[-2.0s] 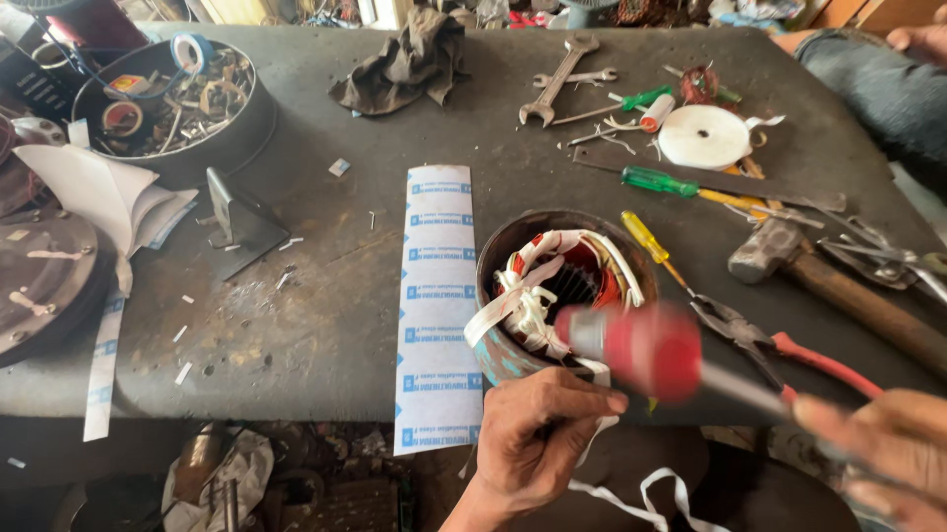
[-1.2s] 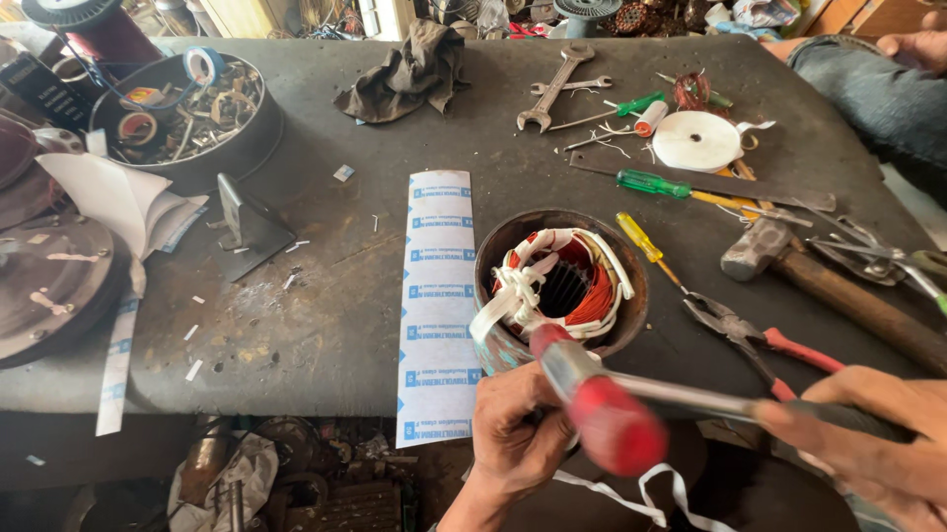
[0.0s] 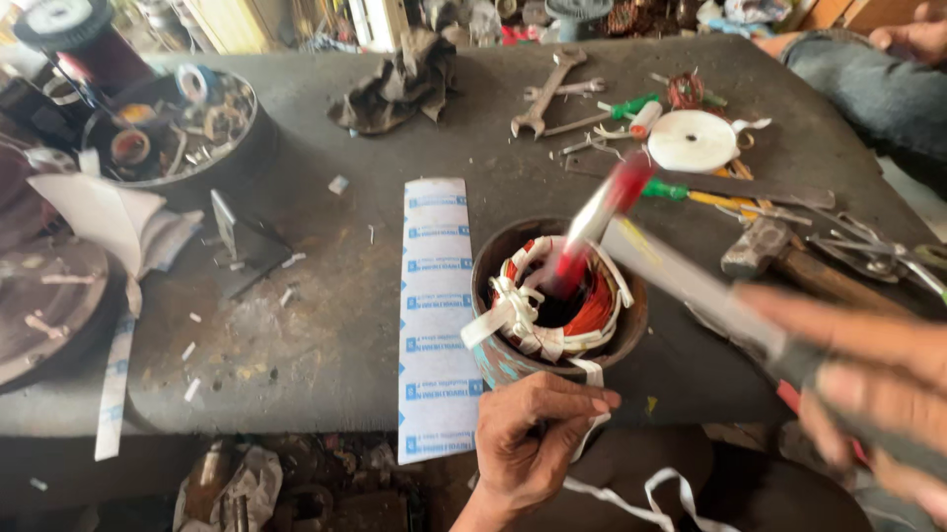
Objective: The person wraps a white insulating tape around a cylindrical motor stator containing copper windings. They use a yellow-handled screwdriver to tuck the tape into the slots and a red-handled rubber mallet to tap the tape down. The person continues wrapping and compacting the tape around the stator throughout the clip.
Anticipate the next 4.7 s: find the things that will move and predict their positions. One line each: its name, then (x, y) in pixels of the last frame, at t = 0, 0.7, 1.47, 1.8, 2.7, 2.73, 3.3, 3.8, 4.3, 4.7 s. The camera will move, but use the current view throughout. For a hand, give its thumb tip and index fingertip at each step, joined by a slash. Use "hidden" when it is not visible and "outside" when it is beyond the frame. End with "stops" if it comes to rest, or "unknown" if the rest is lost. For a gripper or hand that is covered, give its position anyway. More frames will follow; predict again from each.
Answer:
red-headed mallet with black grip: (743, 322) (754, 304) (772, 316) stops
blue cylindrical motor stator: (558, 307) (558, 307) (563, 339) (568, 342) (569, 328) (567, 330) (564, 336) (550, 318) stops
long strip of white tape: (602, 495) outside (649, 503) (621, 501) (746, 447) (750, 454) (767, 447) (668, 442) outside outside
left hand: (595, 408)/(591, 409) (637, 386)/(670, 331) (615, 349)/(669, 236) (600, 383)/(643, 256) (590, 314)/(597, 221) (589, 314)/(600, 227) (592, 323)/(598, 252) (572, 322)/(608, 282) (684, 483)/(740, 433) outside/(770, 462)
right hand: (817, 395)/(767, 338) (767, 336)/(773, 270) (627, 339)/(631, 305) (630, 311)/(632, 291) (771, 503)/(779, 451) (786, 514)/(796, 468) outside outside outside (912, 478)/(942, 485)

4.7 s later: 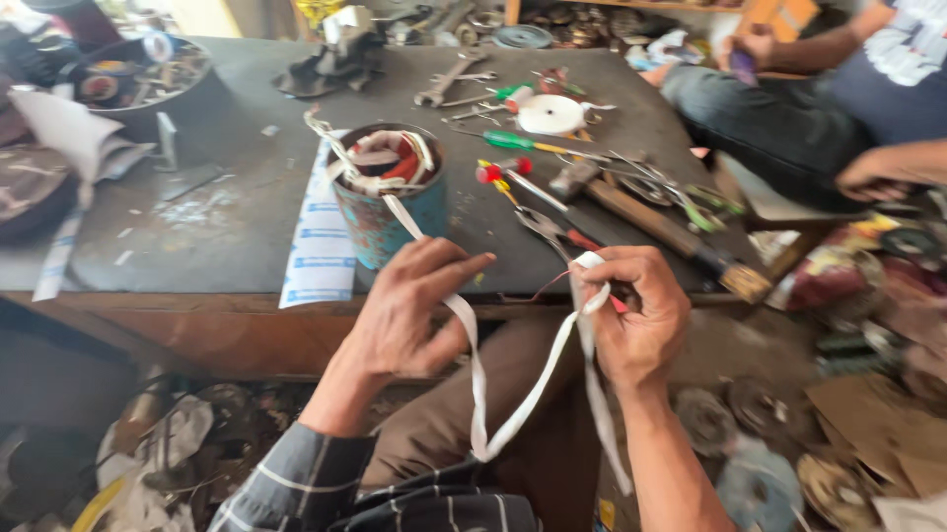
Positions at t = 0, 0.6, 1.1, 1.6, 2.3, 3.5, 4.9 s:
blue cylindrical motor stator: (392, 197) (392, 197) (392, 197) (392, 197) (392, 197) (414, 230) (427, 236)
long strip of white tape: (482, 449) (523, 353) (487, 333) (510, 302) (417, 320) (429, 313) (438, 338)
left hand: (461, 326)/(485, 257) (478, 310)/(461, 300) (467, 323)/(461, 301) (420, 294)/(411, 301) (345, 210)/(292, 169) (366, 265)/(350, 181) (374, 273)/(383, 197)
right hand: (580, 277)/(590, 275) (562, 268)/(565, 252) (507, 312)/(492, 285) (588, 259)/(583, 229) (477, 189)/(465, 167) (473, 249)/(449, 228) (472, 302)/(452, 276)

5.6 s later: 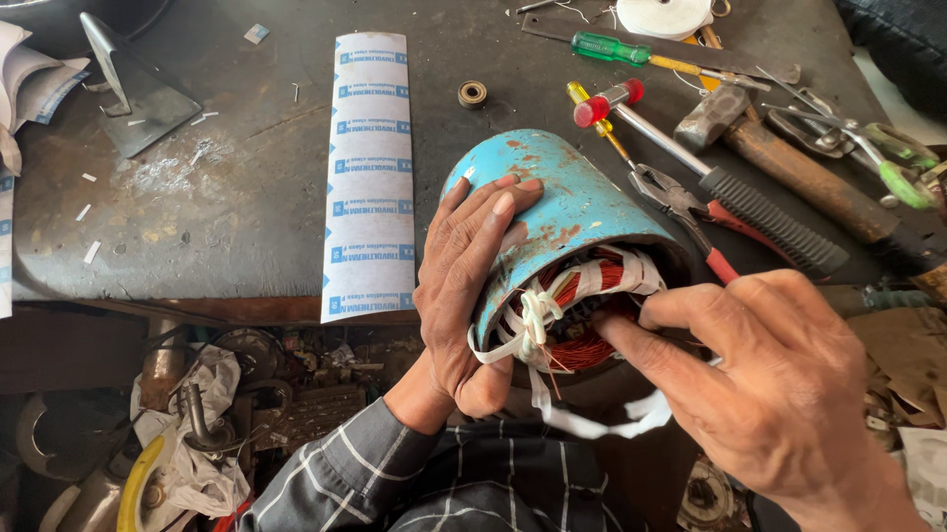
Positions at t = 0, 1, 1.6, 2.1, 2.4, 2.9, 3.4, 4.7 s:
blue cylindrical motor stator: (559, 248) (564, 247) (570, 239) (536, 187) (520, 185) stops
long strip of white tape: (596, 429) (583, 386) (561, 429) (547, 383) (542, 315) (564, 291) (575, 279) (527, 85)
left hand: (503, 337)/(508, 200) (501, 326)/(490, 169) (493, 298)/(462, 127) (456, 199)/(424, 75) (460, 170)/(375, 71) (546, 222)/(534, 164) (545, 175)/outside (546, 137)/outside
right hand: (640, 355)/(612, 323) (593, 321)/(578, 304) (575, 268)/(588, 270) (540, 162)/(540, 162) (555, 130)/(508, 147) (550, 143)/(509, 153) (561, 136)/(513, 73) (557, 172)/(581, 103)

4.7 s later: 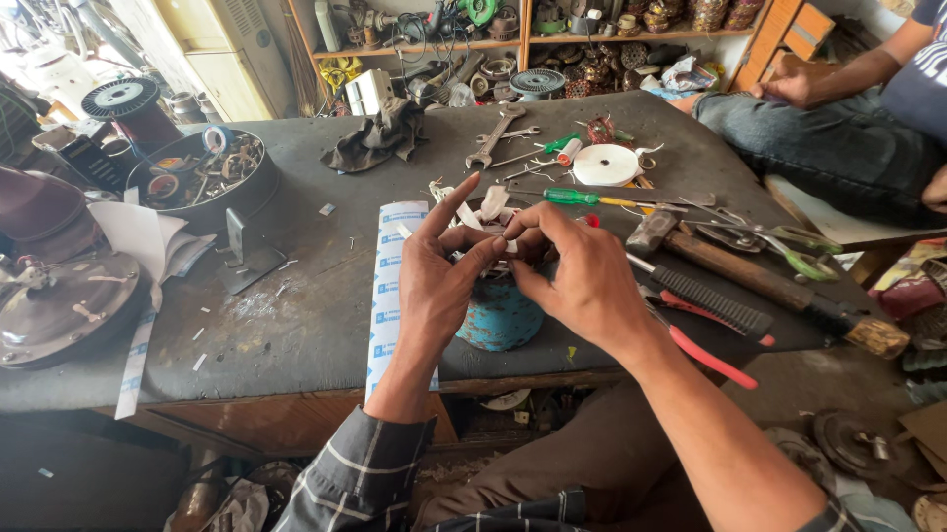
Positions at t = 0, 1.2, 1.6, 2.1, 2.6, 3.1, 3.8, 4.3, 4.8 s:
long strip of white tape: (493, 222) (498, 239) (497, 245) (503, 238) (495, 233) (492, 227) (531, 290) (624, 398) (646, 408)
left hand: (507, 247)/(476, 176) (496, 273)/(473, 187) (494, 278)/(493, 199) (494, 272)/(486, 182) (511, 301)/(473, 214) (511, 297)/(476, 214) stops
right hand: (517, 266)/(521, 228) (501, 256)/(510, 206) (510, 265)/(523, 195) (510, 251)/(526, 171) (509, 242)/(510, 185) (502, 230)/(508, 187) (643, 234)/(628, 203) (647, 415)/(645, 407) (744, 494)/(742, 470)

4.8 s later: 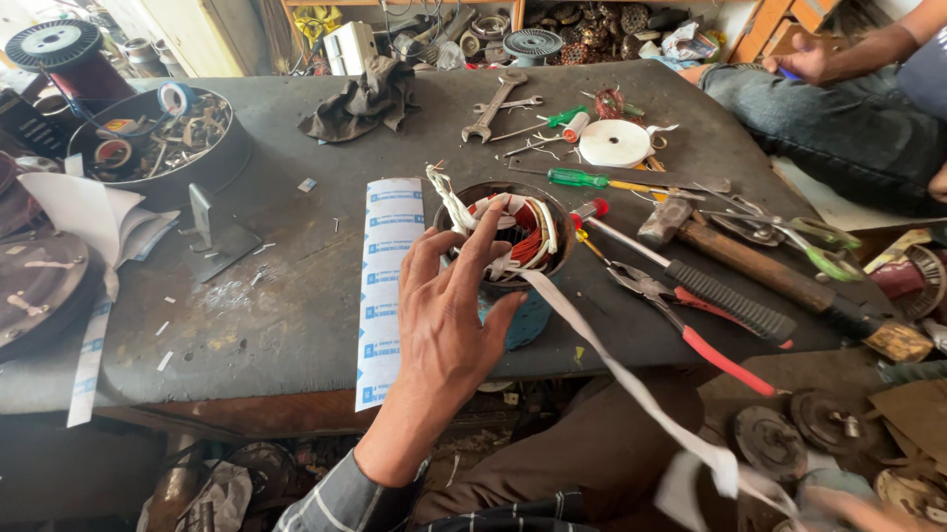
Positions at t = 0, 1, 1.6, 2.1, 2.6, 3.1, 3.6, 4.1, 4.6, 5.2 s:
long strip of white tape: (651, 406) (581, 395) (570, 335) (589, 324) (598, 327) (611, 330) (588, 350) (596, 364) (596, 353) (592, 345)
left hand: (519, 298)/(494, 199) (512, 294)/(484, 206) (517, 296)/(491, 238) (517, 293)/(488, 232) (517, 292)/(487, 234) (517, 291)/(488, 236) (521, 294)/(489, 249) stops
right hand: (754, 500)/(749, 472) (544, 330)/(528, 347) (571, 355)/(558, 348) (551, 302)/(547, 281) (561, 246)/(558, 237) (576, 271)/(573, 255) (544, 281)/(538, 274) (554, 298)/(555, 278) (546, 260)/(553, 249) (518, 220)/(516, 212)

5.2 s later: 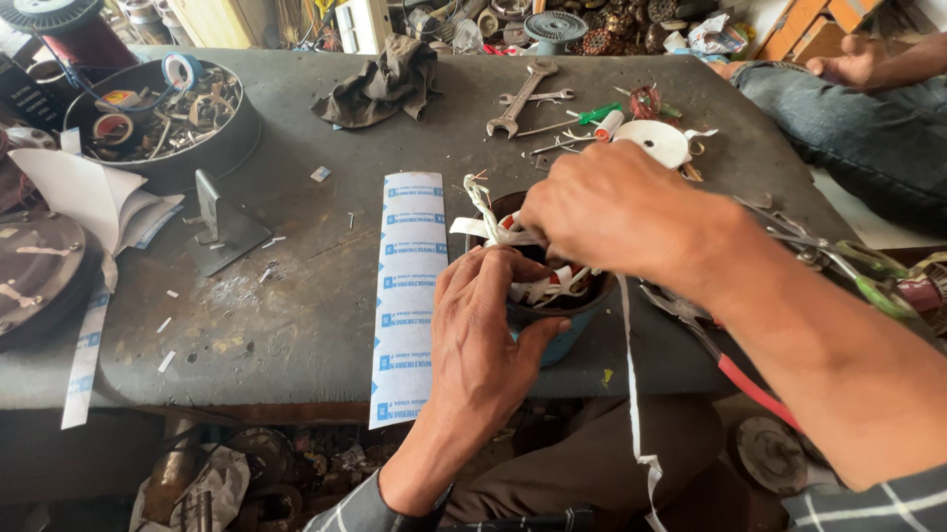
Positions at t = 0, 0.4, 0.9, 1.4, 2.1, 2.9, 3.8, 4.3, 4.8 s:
red-headed mallet with black grip: (638, 247) (638, 247) (638, 247) (800, 354) (743, 276) (686, 275) (718, 309) (729, 342) (722, 384)
long strip of white tape: (632, 377) (650, 388) (673, 456) (624, 445) (585, 413) (540, 386) (528, 381) (530, 386) (536, 389)
left hand: (562, 323)/(533, 272) (564, 326)/(539, 260) (581, 332)/(557, 233) (549, 342)/(571, 306) (539, 349)/(567, 338) (530, 348)/(566, 355) (526, 356)/(567, 361) stops
right hand: (555, 234)/(553, 226) (581, 248)/(614, 228) (610, 300)/(625, 289) (713, 327)/(717, 304) (784, 333)/(769, 276) (811, 336)/(760, 291) (800, 368)/(746, 318) (810, 399)/(753, 346) (798, 422)/(771, 360)

